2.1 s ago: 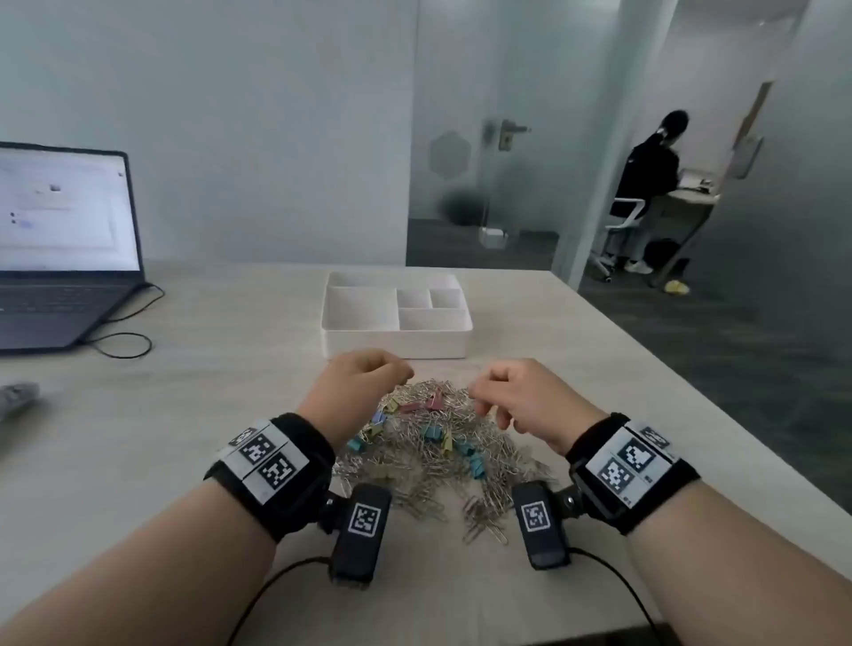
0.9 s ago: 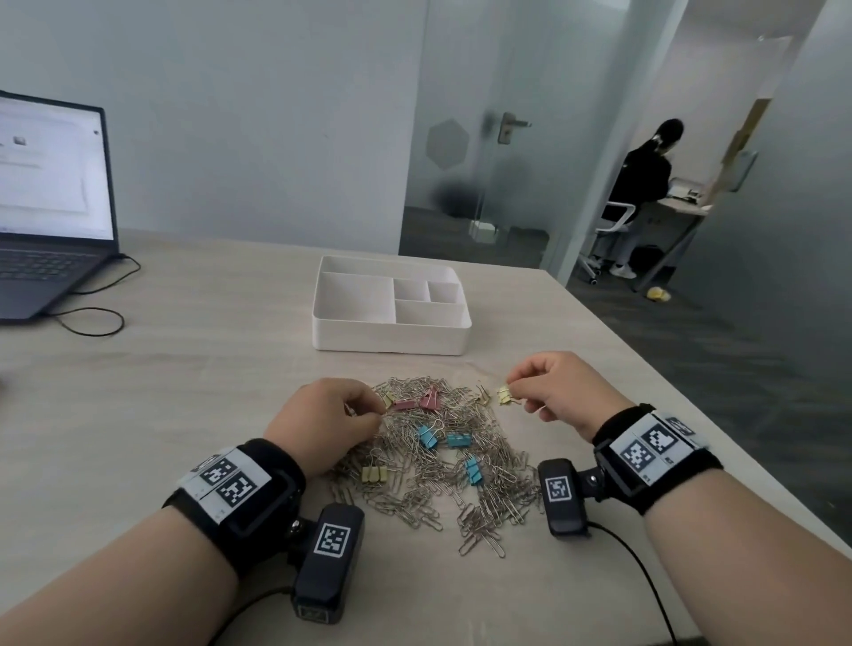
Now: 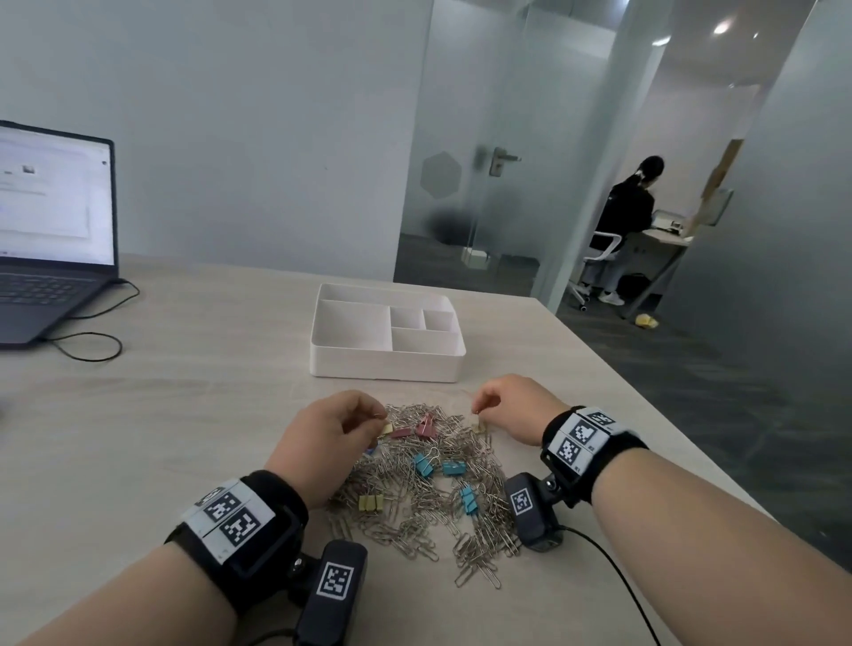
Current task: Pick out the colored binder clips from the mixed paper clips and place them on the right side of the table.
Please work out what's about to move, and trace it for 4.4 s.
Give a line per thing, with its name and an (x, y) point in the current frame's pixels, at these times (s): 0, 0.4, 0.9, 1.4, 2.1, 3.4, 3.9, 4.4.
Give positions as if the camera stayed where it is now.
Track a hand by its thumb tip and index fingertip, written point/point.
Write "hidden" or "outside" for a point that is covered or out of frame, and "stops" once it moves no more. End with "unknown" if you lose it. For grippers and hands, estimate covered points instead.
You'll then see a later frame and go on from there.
yellow binder clip: (479, 429) (515, 429) stops
teal binder clip: (454, 468) (454, 468) (463, 451) (524, 444) hidden hidden hidden hidden
teal binder clip: (469, 499) (469, 499) (469, 499) (469, 499) (515, 448) hidden hidden hidden
yellow binder clip: (370, 502) (370, 502) (370, 502) (370, 502) (370, 502) (368, 504) (419, 468) (535, 456)
left hand: (380, 423)/(386, 422) (377, 419)/(391, 414) (382, 423)/(395, 422) (381, 424)/(396, 426) (381, 426)/(394, 425) (349, 483)/(344, 467) (356, 444)/(356, 444) (377, 421)/(382, 424)
right hand: (484, 415)/(472, 416) (492, 409)/(491, 409) (465, 444)/(466, 445) (500, 430)/(509, 432) (519, 441)/(510, 441) (377, 486)/(379, 490) (422, 454)/(425, 457) (546, 435)/(540, 432)

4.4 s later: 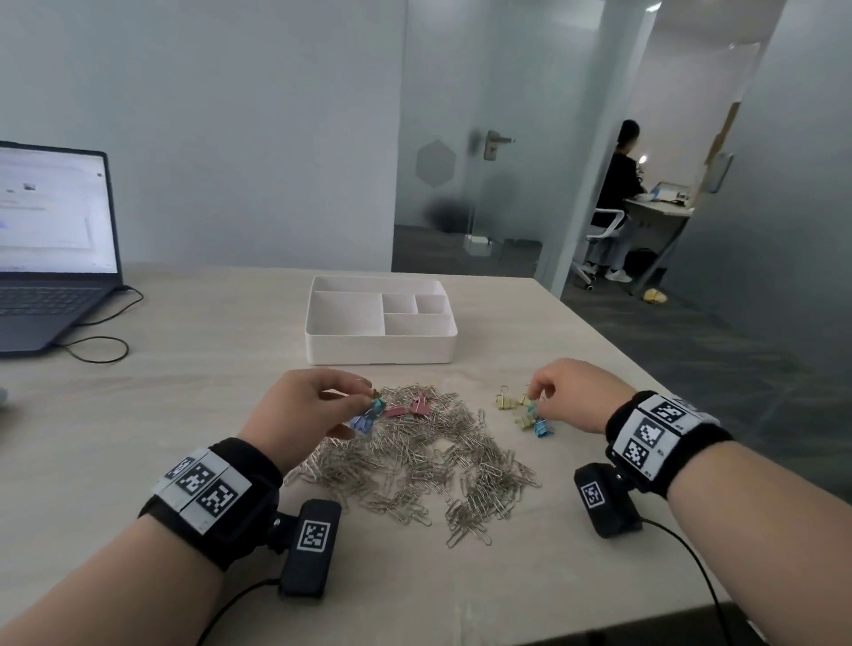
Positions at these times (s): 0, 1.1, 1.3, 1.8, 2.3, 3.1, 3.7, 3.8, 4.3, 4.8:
teal binder clip: (377, 405) (391, 374) (387, 370) (383, 369) (376, 366) hidden hidden hidden hidden hidden
blue binder clip: (362, 424) (362, 424) (362, 424) (362, 424) (362, 424) (362, 424) (362, 424) (362, 424) (362, 424) (358, 396)
yellow binder clip: (377, 411) (377, 411) (377, 411) (377, 411) (377, 411) (377, 411) (377, 411) (377, 411) (373, 393) (368, 375)
pink binder clip: (421, 408) (421, 408) (421, 408) (421, 408) (421, 408) (421, 408) (421, 408) (421, 408) (397, 407) hidden
left hand: (367, 400)/(371, 401) (379, 375)/(375, 381) (375, 374)/(372, 380) (374, 383)/(371, 392) (366, 378)/(365, 383) (380, 384)/(387, 368) (363, 384)/(365, 377) (375, 393)/(373, 378) (369, 403)/(372, 403) (357, 381)/(362, 372)
right hand: (536, 406)/(531, 403) (383, 394)/(383, 399) (381, 389)/(381, 395) (398, 377)/(392, 394) (392, 424)/(395, 436) (441, 369)/(434, 360) (508, 380)/(513, 374) (474, 378)/(475, 371) (390, 409)/(393, 395) (388, 412)/(394, 395)

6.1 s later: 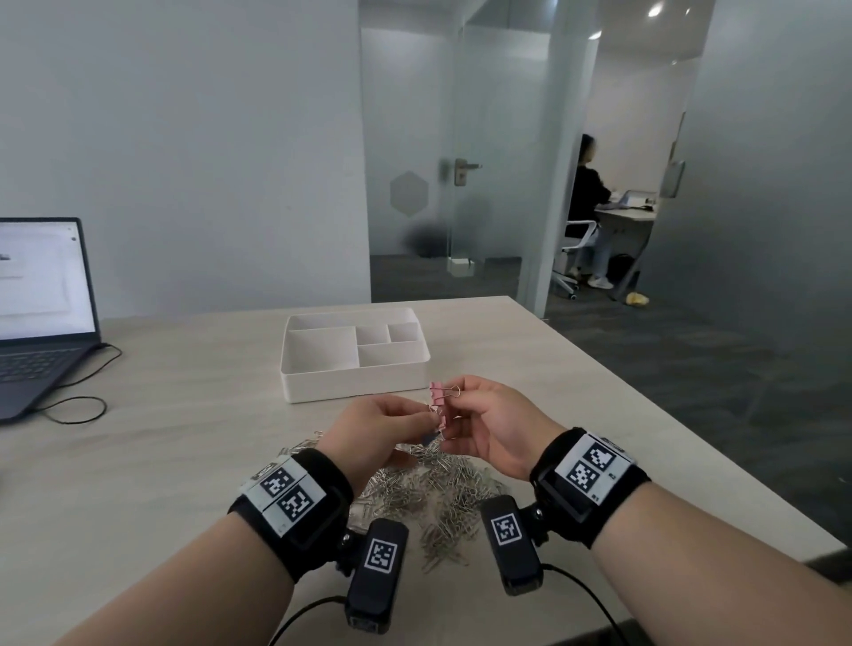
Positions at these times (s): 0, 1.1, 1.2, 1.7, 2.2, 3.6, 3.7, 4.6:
blue binder clip: hidden (419, 443) (419, 442) (408, 436) (397, 431) hidden hidden hidden
yellow binder clip: hidden hidden hidden hidden (391, 409) (526, 409) (524, 413) hidden
pink binder clip: (439, 404) (431, 425) hidden hidden hidden (511, 437) stops
pink binder clip: (367, 436) (367, 436) (367, 436) (367, 436) (367, 436) (367, 436) (393, 423) hidden
left hand: (437, 418)/(434, 421) (425, 421)/(421, 427) (424, 421)/(420, 427) (393, 438)/(388, 438) (383, 429)/(387, 421) (392, 407)/(394, 398) (398, 407)/(398, 404) (386, 410)/(389, 407)
right hand: (443, 398)/(435, 394) (441, 411)/(445, 415) (423, 423)/(424, 419) (444, 430)/(444, 415) (460, 417)/(459, 402) (531, 421)/(516, 402) (530, 426)/(515, 403) (494, 403)/(490, 398)

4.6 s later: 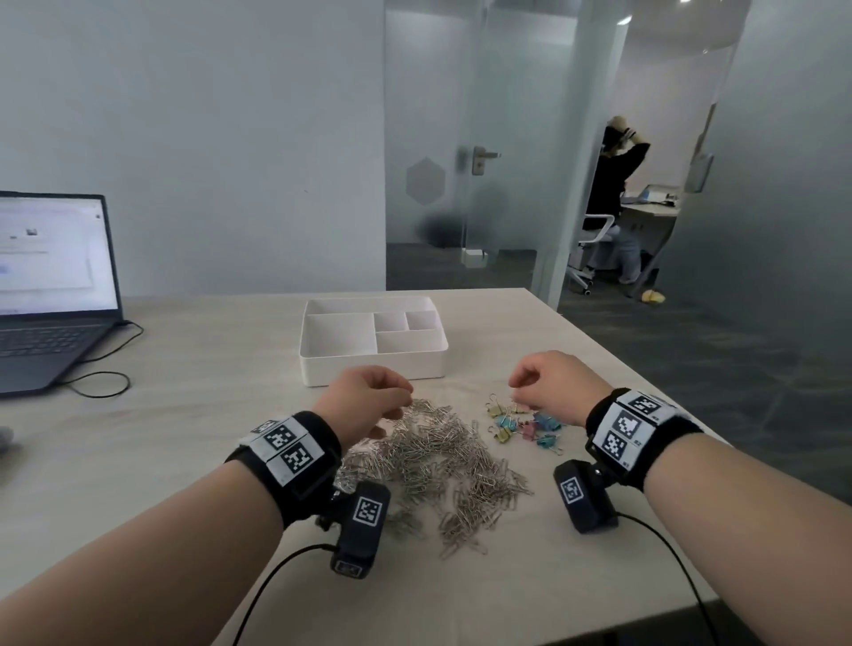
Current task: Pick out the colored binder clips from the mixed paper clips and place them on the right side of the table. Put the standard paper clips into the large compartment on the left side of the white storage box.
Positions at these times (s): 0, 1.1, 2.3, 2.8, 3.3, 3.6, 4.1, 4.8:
pile of silver paper clips: (433, 469) (400, 474) (383, 465) (386, 461) (386, 461) (386, 461) (385, 463) (381, 467)
left hand: (406, 397)/(410, 393) (348, 519)/(341, 454) (348, 465)/(364, 454) (325, 346)/(327, 337) (337, 344)/(332, 332) (342, 355)/(336, 358) (374, 469)/(362, 418) (349, 426)/(350, 420)
right hand: (515, 395)/(511, 390) (475, 521)/(463, 460) (400, 459)/(392, 446) (367, 355)/(363, 343) (350, 344)/(345, 330) (355, 348)/(355, 340) (390, 453)/(379, 407) (391, 428)/(385, 419)

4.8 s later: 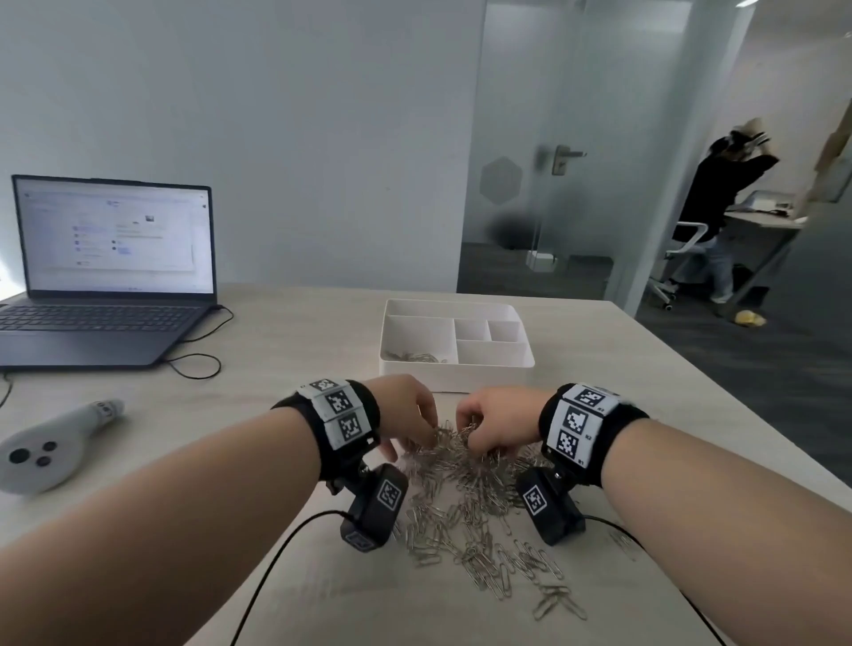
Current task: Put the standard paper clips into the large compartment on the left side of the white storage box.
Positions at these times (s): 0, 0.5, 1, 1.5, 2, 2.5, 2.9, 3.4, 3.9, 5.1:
pile of silver paper clips: (459, 490) (467, 494) (467, 494) (467, 494) (467, 494) (466, 502) (456, 498) (467, 506) (470, 493) (470, 493)
bunch of silver paper clips: hidden (434, 343) (417, 355) hidden hidden hidden hidden hidden hidden hidden
bunch of silver paper clips: hidden (476, 435) (459, 388) (427, 340) hidden hidden hidden hidden hidden hidden
left hand: (429, 442)/(429, 434) (427, 343)/(425, 341) (417, 333)/(419, 333) (400, 403)/(411, 389) (426, 435)/(415, 423) (440, 520)/(453, 462) (418, 526)/(430, 427) (418, 466)/(429, 450) (416, 391)/(423, 385) (408, 404)/(404, 399)
right hand: (472, 449)/(466, 438) (482, 443)/(472, 437) (461, 394)/(453, 389) (426, 346)/(424, 344) (468, 411)/(478, 401) (485, 514)/(475, 444) (457, 487)/(447, 450) (462, 454)/(456, 443) (477, 432)/(466, 428) (417, 342)/(413, 339)

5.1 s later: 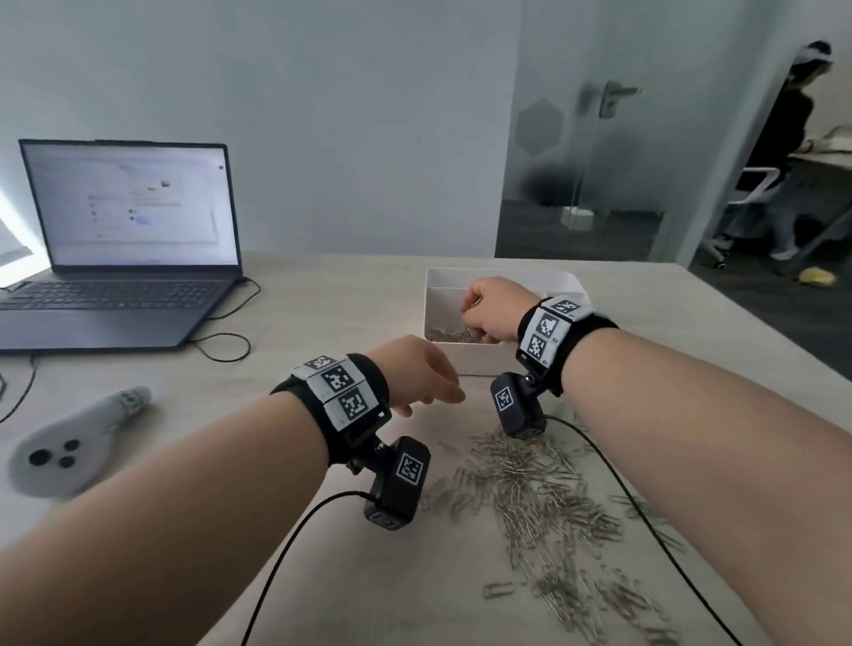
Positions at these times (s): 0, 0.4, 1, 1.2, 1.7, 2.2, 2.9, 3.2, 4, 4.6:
pile of silver paper clips: (532, 499) (532, 499) (562, 528) (544, 520) (515, 513) (533, 510) (533, 510) (533, 510) (533, 510) (563, 526)
bunch of silver paper clips: hidden hidden hidden hidden hidden (473, 370) (463, 332) hidden hidden hidden
bunch of silver paper clips: hidden hidden hidden hidden hidden (517, 419) (506, 331) (466, 321) hidden hidden
left hand: (461, 394)/(455, 387) (502, 487)/(473, 404) (559, 598)/(536, 486) (524, 528)/(519, 470) (485, 483)/(489, 465) (475, 372)/(479, 366) (456, 307)/(461, 315) (430, 312)/(437, 317) (482, 386)/(485, 385) (487, 433)/(497, 422)
right hand: (466, 320)/(461, 315) (499, 343)/(501, 342) (595, 610)/(543, 465) (543, 561)/(526, 470) (522, 477)/(507, 460) (528, 435)/(516, 428) (507, 342)/(505, 331) (464, 313)/(461, 312) (743, 350)/(661, 384) (719, 440)/(634, 459)

